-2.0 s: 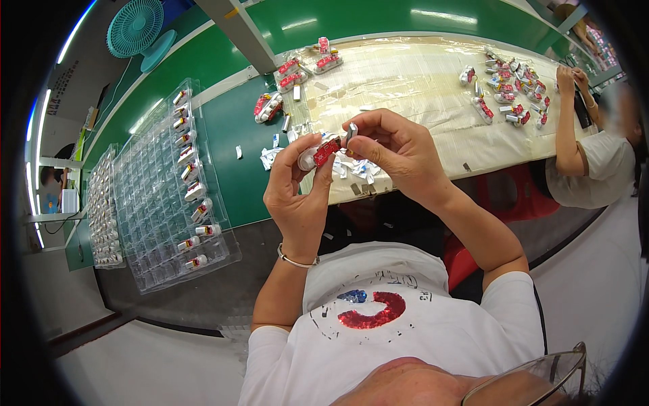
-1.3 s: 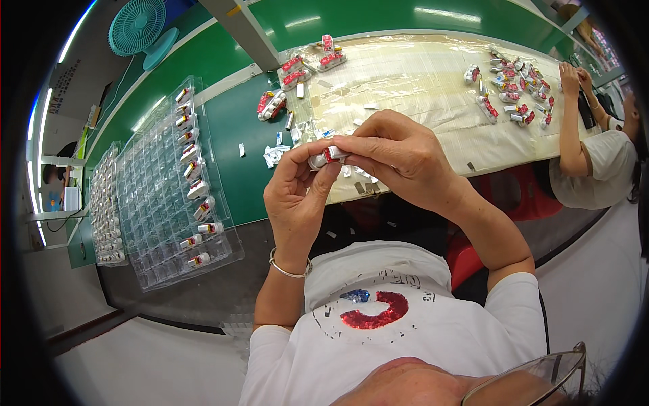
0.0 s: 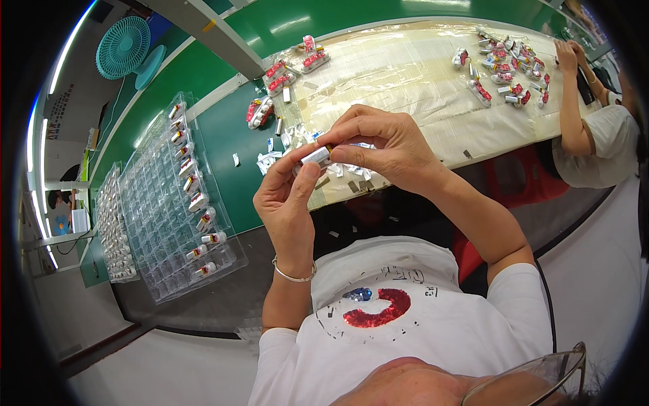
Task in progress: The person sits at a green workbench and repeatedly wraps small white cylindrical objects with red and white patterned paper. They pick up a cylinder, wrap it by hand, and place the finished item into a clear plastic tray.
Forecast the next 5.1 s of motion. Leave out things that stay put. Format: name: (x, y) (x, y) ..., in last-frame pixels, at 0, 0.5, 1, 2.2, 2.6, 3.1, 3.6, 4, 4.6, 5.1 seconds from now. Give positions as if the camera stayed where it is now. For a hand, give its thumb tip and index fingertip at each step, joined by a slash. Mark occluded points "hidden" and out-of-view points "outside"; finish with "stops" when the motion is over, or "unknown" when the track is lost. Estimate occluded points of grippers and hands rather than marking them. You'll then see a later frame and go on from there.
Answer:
small white and red module with silver battery: (316, 157) (315, 157) (313, 155) (318, 157) (216, 229) (226, 260) stops
small white and red module with silver battery: (263, 114) (263, 114) (263, 114) (263, 114) (263, 114) (263, 114) (263, 114) (259, 113) (333, 138) (333, 168)
left hand: (308, 164)/(305, 146) (302, 156)/(307, 143) (292, 158)/(300, 145) (323, 169)/(310, 145) (222, 239)/(211, 227) (220, 270)/(215, 256) (257, 207)/(252, 192) (269, 131)/(252, 105) (336, 135)/(336, 110) (327, 146)/(334, 145)
right hand: (334, 157)/(323, 142) (332, 157)/(322, 144) (335, 156)/(323, 133) (329, 159)/(320, 116) (321, 152)/(307, 123) (303, 119)/(295, 109) (283, 129)/(289, 115) (284, 118)/(283, 112) (345, 124)/(339, 117) (349, 143)/(346, 135)

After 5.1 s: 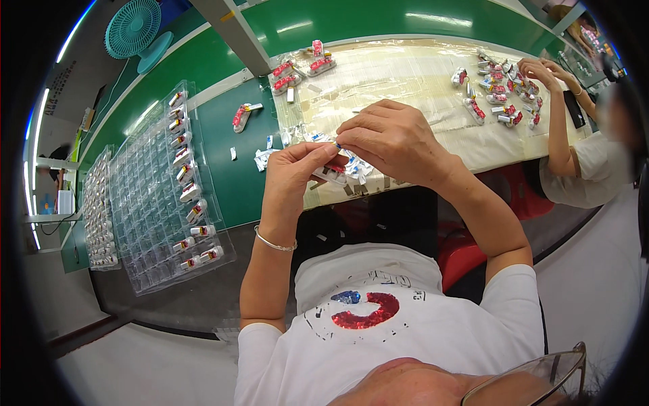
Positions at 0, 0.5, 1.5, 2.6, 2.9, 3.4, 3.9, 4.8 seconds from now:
small white and red module with silver battery: (332, 170) (329, 169) (328, 167) (323, 146) (314, 148) (307, 153) (306, 156) (308, 164)
left hand: (328, 148)/(334, 148) (326, 147)/(333, 149) (316, 144)/(326, 140) (324, 156)/(316, 130) (317, 155)/(304, 131) (315, 164)/(301, 134) (316, 167)/(301, 137) (318, 174)/(300, 139)
right hand: (351, 146)/(349, 139) (349, 145)/(353, 142) (350, 140)/(336, 132) (349, 131)/(334, 113) (341, 152)/(331, 136) (333, 167)/(317, 140) (334, 170)/(320, 142) (342, 173)/(325, 149)

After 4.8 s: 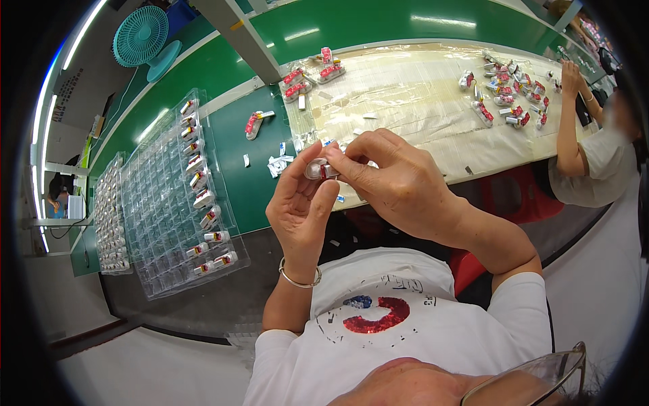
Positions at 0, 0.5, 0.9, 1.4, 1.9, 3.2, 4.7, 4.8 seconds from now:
small white and red module with silver battery: (321, 170) (325, 168) (329, 171) (300, 150) (303, 153) (179, 238) (189, 229) (189, 229)
small white and red module with silver battery: (253, 125) (253, 125) (253, 125) (253, 125) (253, 125) (253, 125) (333, 160) (335, 163)
left hand: (332, 179)/(313, 145) (315, 180)/(299, 152) (318, 183)/(306, 154) (293, 157)/(272, 136) (286, 152)/(294, 138) (182, 237)/(178, 229) (311, 152)/(326, 149) (311, 152)/(325, 149)
right hand: (355, 177)/(338, 154) (342, 184)/(333, 149) (343, 184)/(333, 149) (319, 154)/(309, 137) (318, 139)/(313, 140) (301, 147)/(295, 148) (335, 141)/(326, 134) (336, 144)/(329, 139)

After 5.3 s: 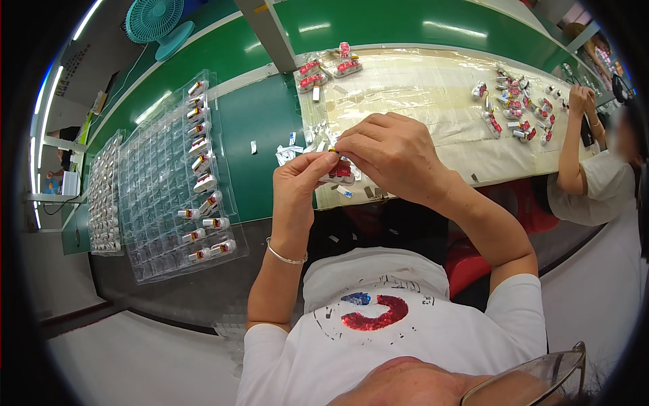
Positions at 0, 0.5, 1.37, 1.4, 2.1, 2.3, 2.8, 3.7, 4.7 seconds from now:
small white and red module with silver battery: (339, 173) (337, 173) (329, 168) (329, 168) (337, 170) (334, 176) (328, 164) (329, 180) (329, 156)
left hand: (328, 155)/(336, 155) (328, 156)/(334, 156) (319, 151)/(325, 151) (319, 152)/(325, 151) (324, 149)/(331, 145) (323, 152)/(331, 149) (323, 163)/(312, 136) (310, 161)/(331, 147) (320, 159)/(320, 134)
right hand: (353, 151)/(351, 145) (348, 161)/(352, 157) (339, 148)/(345, 145) (339, 146)/(344, 144) (349, 143)/(338, 136) (352, 143)/(337, 136) (356, 151)/(344, 140) (352, 167)/(345, 148) (358, 153)/(343, 134)

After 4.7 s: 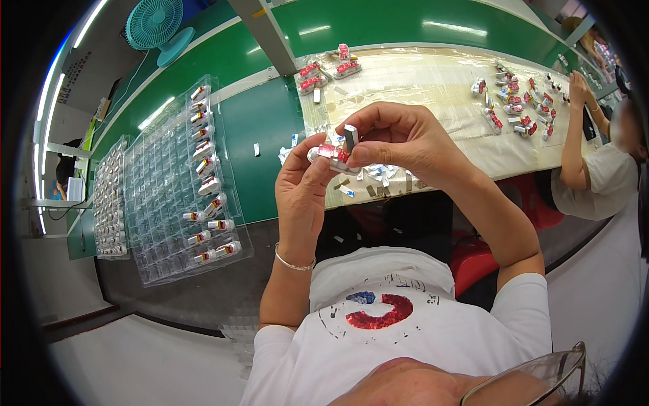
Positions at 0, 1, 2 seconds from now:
left hand: (322, 159)/(322, 135) (329, 171)/(316, 143) (329, 171)/(316, 143)
right hand: (357, 151)/(342, 133) (350, 171)/(337, 150) (351, 174)/(339, 155)

